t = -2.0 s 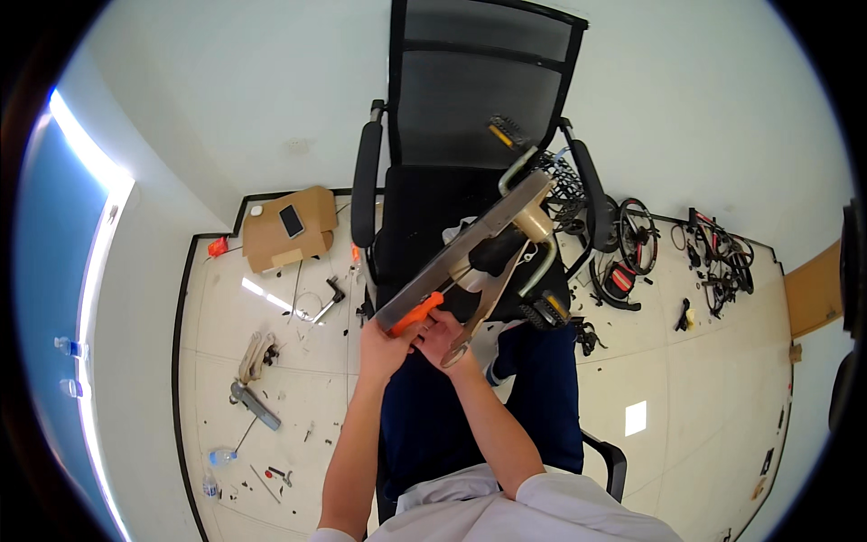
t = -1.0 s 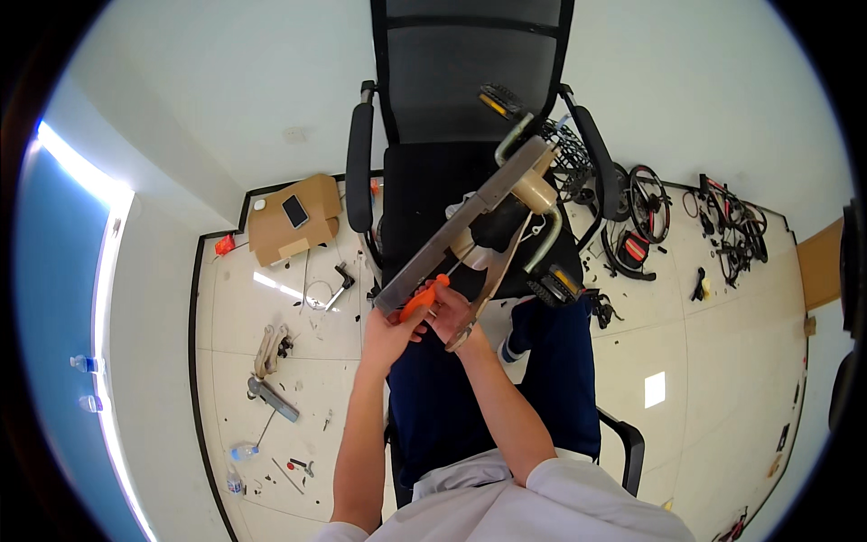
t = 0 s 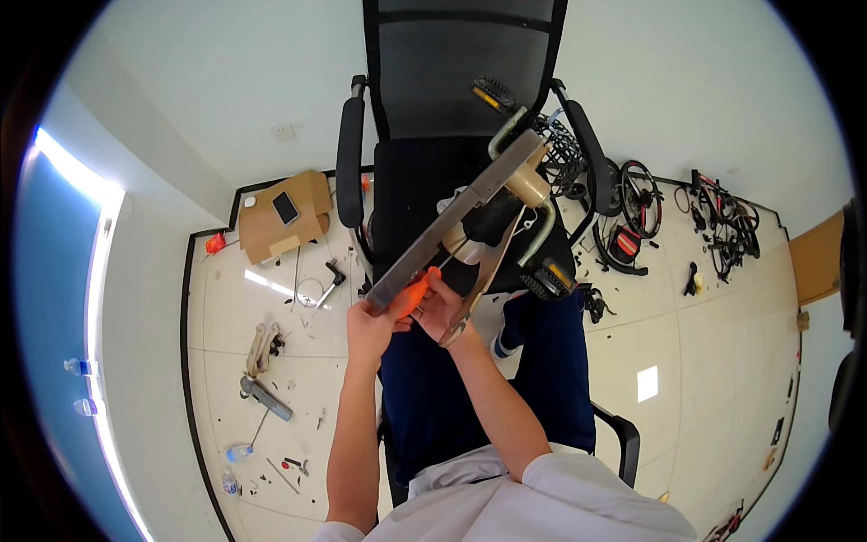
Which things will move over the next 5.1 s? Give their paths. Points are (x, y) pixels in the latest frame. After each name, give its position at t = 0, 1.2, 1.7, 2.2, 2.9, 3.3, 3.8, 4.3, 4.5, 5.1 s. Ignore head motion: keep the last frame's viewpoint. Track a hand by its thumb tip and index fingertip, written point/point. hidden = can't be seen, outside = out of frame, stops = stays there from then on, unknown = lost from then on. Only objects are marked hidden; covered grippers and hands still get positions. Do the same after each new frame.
left hand: (406, 301)/(397, 293) (410, 297)/(423, 313) (414, 299)/(419, 299) stops

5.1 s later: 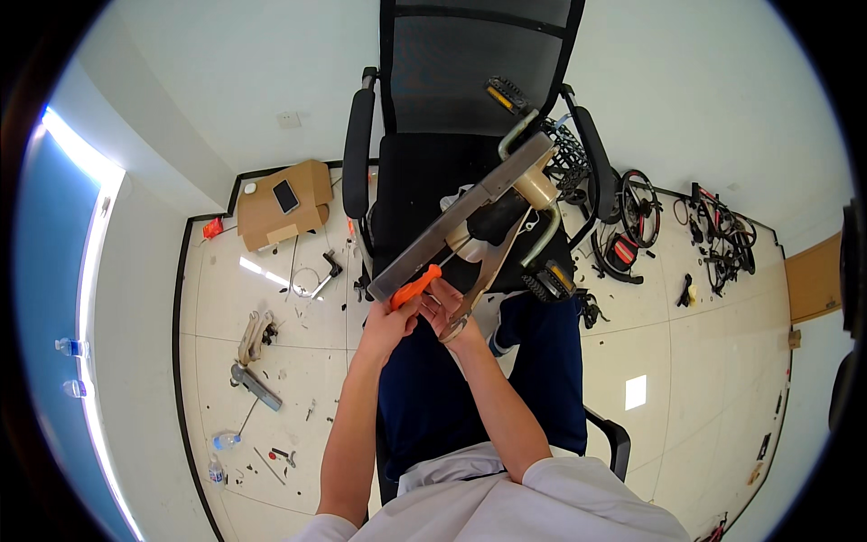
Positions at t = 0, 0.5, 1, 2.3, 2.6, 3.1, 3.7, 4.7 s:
left hand: (418, 301)/(417, 291) (418, 301)/(417, 290) (416, 297)/(413, 288) (434, 301)/(424, 294) (431, 295)/(425, 297) (436, 298)/(418, 288) (404, 292)/(423, 310) (409, 295)/(410, 301)

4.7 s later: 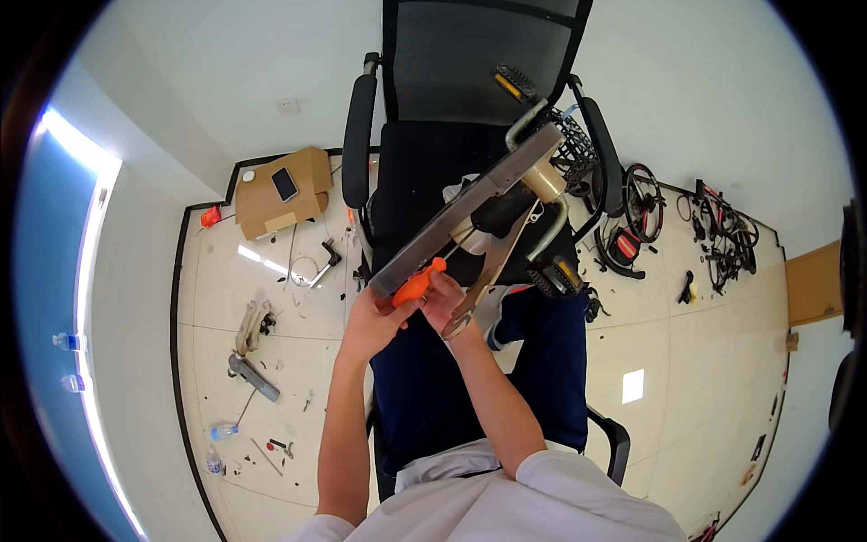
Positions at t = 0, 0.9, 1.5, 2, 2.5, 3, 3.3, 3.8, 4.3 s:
orange-handled screwdriver: (425, 276) (422, 273) (418, 278) (401, 279) (402, 273) stops
left hand: (409, 289)/(411, 295) (397, 288)/(400, 304) (413, 293)/(395, 282) (389, 300)/(372, 278) (385, 292)/(378, 281) (386, 287)/(381, 286) (389, 293)/(379, 276) (385, 287)/(384, 283) (380, 272)/(382, 277)
right hand: (434, 274)/(426, 268) (433, 264)/(424, 260) (427, 267)/(421, 265) (415, 267)/(403, 263) (419, 268)/(404, 259) (414, 268)/(399, 260) (417, 265)/(402, 260) (418, 268)/(404, 259) (424, 268)/(406, 265)

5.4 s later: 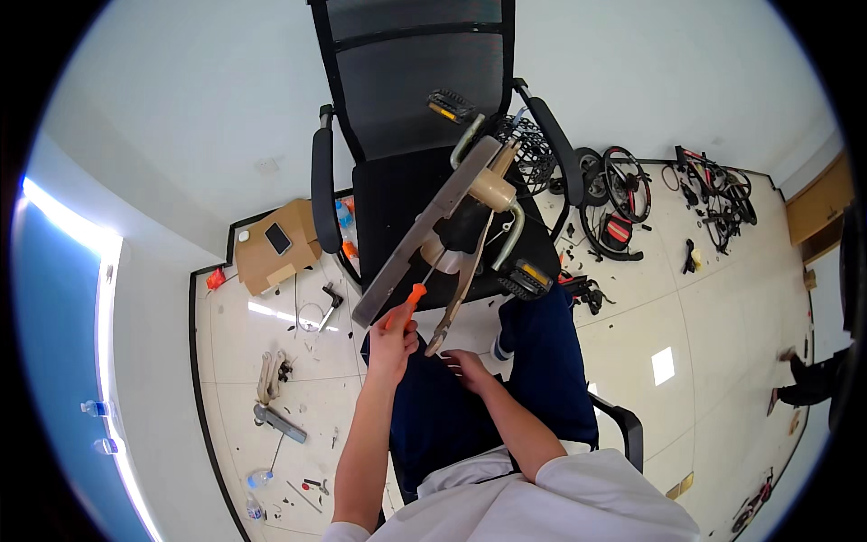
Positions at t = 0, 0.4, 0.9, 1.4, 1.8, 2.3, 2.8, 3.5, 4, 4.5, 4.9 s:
left hand: (407, 306)/(414, 308) (414, 305)/(417, 308) (420, 312)/(408, 308) (430, 315)/(416, 309) (414, 305)/(425, 318) (423, 316)/(409, 305) (401, 310)/(395, 295) (402, 302)/(402, 286) (404, 306)/(406, 285) (388, 307)/(385, 293) (385, 296)/(381, 283)
right hand: (447, 352)/(440, 355) (451, 351)/(443, 354) (452, 351)/(444, 354) (453, 351)/(446, 355) (454, 351)/(447, 354) (453, 353)/(445, 356) (439, 349)/(434, 350) (436, 350)/(433, 350) (436, 353)/(434, 352) (440, 354)/(439, 353) (423, 350)/(421, 352)

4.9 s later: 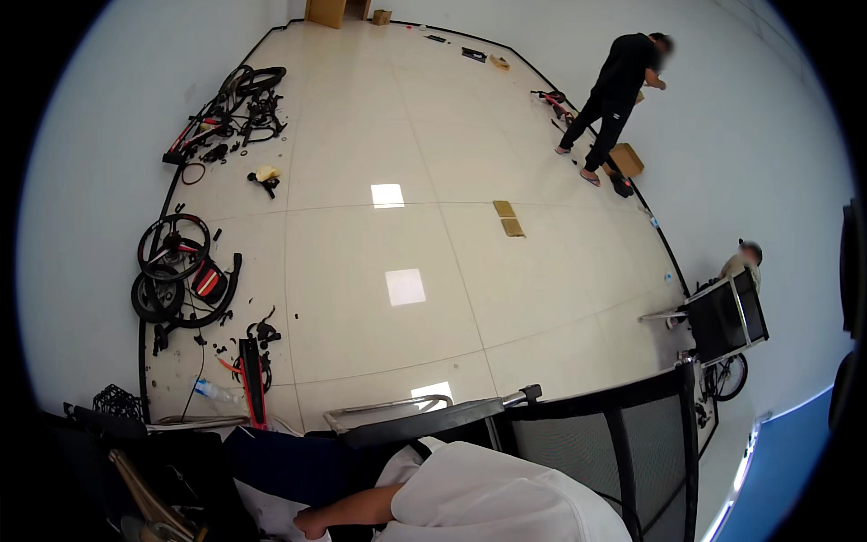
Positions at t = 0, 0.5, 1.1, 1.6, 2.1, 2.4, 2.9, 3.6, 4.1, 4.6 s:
orange-handled screwdriver: hidden hidden hidden hidden hidden hidden outside (273, 523) (203, 489) (199, 498)
left hand: outside outside outside outside outside outside outside (306, 520)/(288, 519) outside outside
right hand: (310, 532)/(313, 531) (311, 529)/(314, 527) (308, 530)/(311, 527) (307, 532)/(310, 529) (312, 530)/(315, 526) (315, 529)/(317, 525) (326, 524)/(322, 521) (278, 501)/(284, 511) (222, 491)/(212, 475) (276, 491)/(265, 484)

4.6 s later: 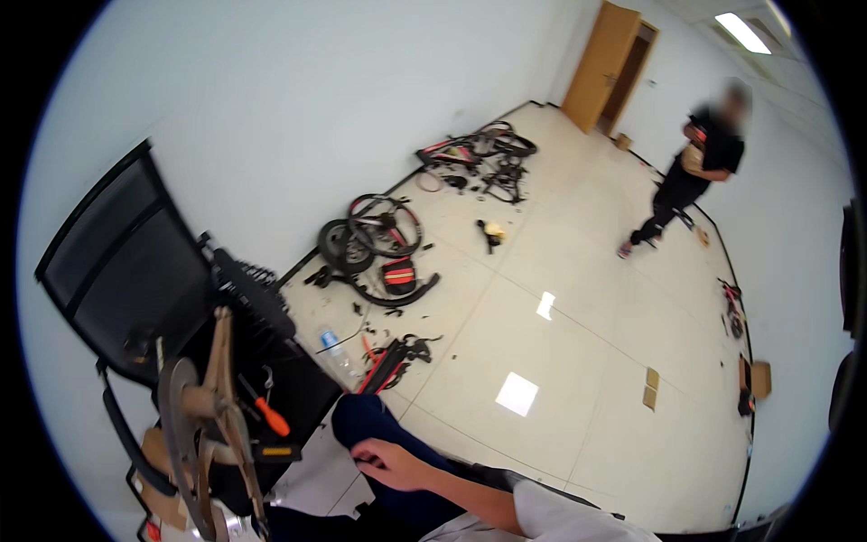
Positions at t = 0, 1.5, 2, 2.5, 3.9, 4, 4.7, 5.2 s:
bagged hex key set with orange holder: hidden (653, 253) (653, 253) (563, 456) (324, 467) (326, 469) (336, 484) (316, 485)
left hand: outside outside outside (296, 530)/(299, 527) (305, 495)/(305, 481) (308, 495)/(307, 481) (308, 500)/(311, 488) (290, 510)/(285, 496)
right hand: (362, 468)/(354, 456) (485, 489)/(504, 494) (491, 485)/(504, 487) (584, 442)/(573, 432) (383, 518)/(376, 508) (383, 517)/(378, 509) (343, 472)/(343, 462) (359, 521)/(355, 513)

